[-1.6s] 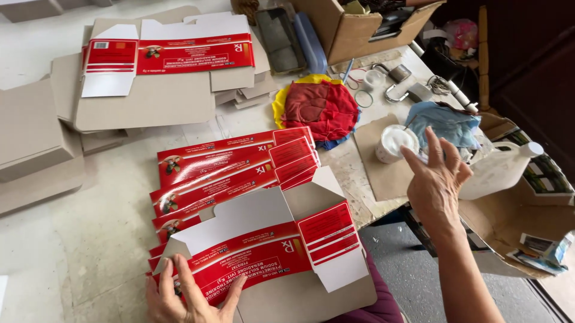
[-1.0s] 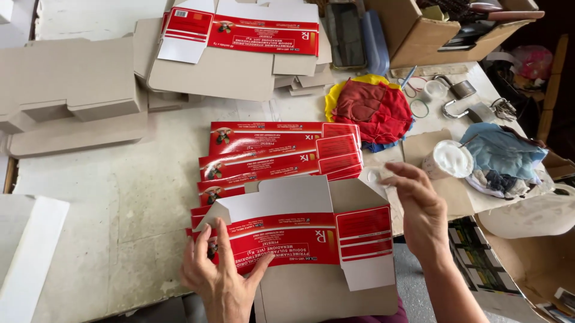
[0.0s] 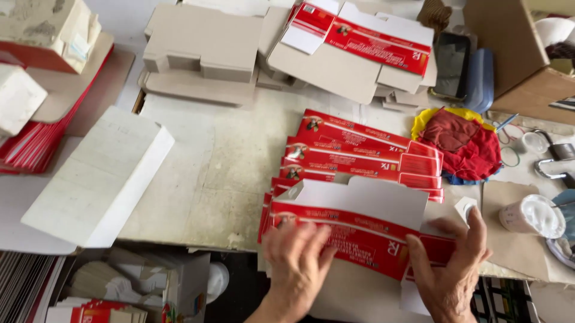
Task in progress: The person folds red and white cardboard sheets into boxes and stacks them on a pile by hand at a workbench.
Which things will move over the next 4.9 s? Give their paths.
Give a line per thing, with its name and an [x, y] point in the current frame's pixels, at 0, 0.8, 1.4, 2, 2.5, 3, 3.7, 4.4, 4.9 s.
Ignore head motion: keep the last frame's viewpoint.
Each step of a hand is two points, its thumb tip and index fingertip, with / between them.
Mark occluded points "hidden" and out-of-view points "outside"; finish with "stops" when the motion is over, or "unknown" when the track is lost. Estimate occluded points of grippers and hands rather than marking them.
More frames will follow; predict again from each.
red and white cardboard box blank: [359, 242] [383, 260] [404, 270] [354, 241] [344, 239] [341, 240] [266, 219] stops
red and white cardboard box blank: [354, 47] [354, 47] [354, 47] [354, 47] [354, 47] [356, 43] [373, 218] [421, 243] [356, 249]
left hand: [335, 246]/[321, 224] [361, 224]/[358, 203] [404, 273]/[381, 263] [320, 217]/[311, 205] [363, 238]/[360, 190] [362, 235]/[358, 189] [349, 219]/[335, 179] [299, 197]/[311, 174] [256, 202]/[290, 189]
right hand: [415, 236]/[457, 213] [413, 294]/[422, 208] [378, 230]/[355, 171] [401, 213]/[420, 181] [331, 102]/[344, 39] [339, 97]/[346, 41] [455, 202]/[513, 153] [493, 236]/[549, 175] [439, 243]/[494, 188]

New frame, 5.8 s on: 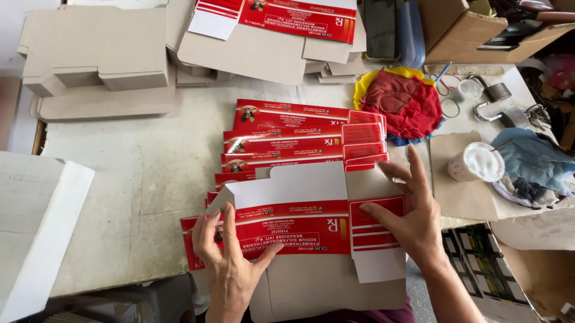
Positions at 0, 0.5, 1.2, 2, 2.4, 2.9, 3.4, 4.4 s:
red and white cardboard box blank: [305, 233] [307, 235] [310, 231] [326, 270] [331, 271] [350, 278] [327, 268] hidden
stack of folded red boxes: [305, 139] [305, 139] [305, 139] [305, 139] [305, 139] [305, 139] [305, 139] [317, 238]
left hand: [282, 247]/[229, 210] [284, 249]/[233, 209] [288, 242]/[244, 223] [303, 236]/[315, 190] [328, 261]/[322, 240] [366, 281]/[338, 267] [308, 255]/[296, 255] [300, 266]/[286, 176]
right hand: [363, 210]/[414, 150] [420, 186]/[395, 171] [291, 224]/[252, 196] [408, 225]/[487, 188] [381, 291]/[367, 205] [351, 205]/[304, 164] [425, 204]/[418, 134] [335, 250]/[300, 156]

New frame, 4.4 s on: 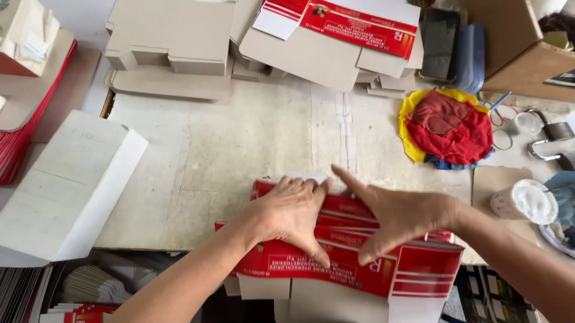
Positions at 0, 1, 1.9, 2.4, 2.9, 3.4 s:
stack of folded red boxes: [346, 242] [369, 177] [382, 214] [327, 187] [331, 172] [340, 177]
left hand: [320, 268]/[319, 178] [341, 195]/[338, 134] [369, 233]/[338, 206] [236, 241]/[217, 141] [219, 216]/[172, 135] [268, 242]/[190, 143]
right hand: [362, 258]/[337, 159] [390, 207]/[390, 79] [407, 191]/[405, 126] [413, 210]/[419, 85] [424, 177]/[435, 74] [424, 190]/[439, 78]

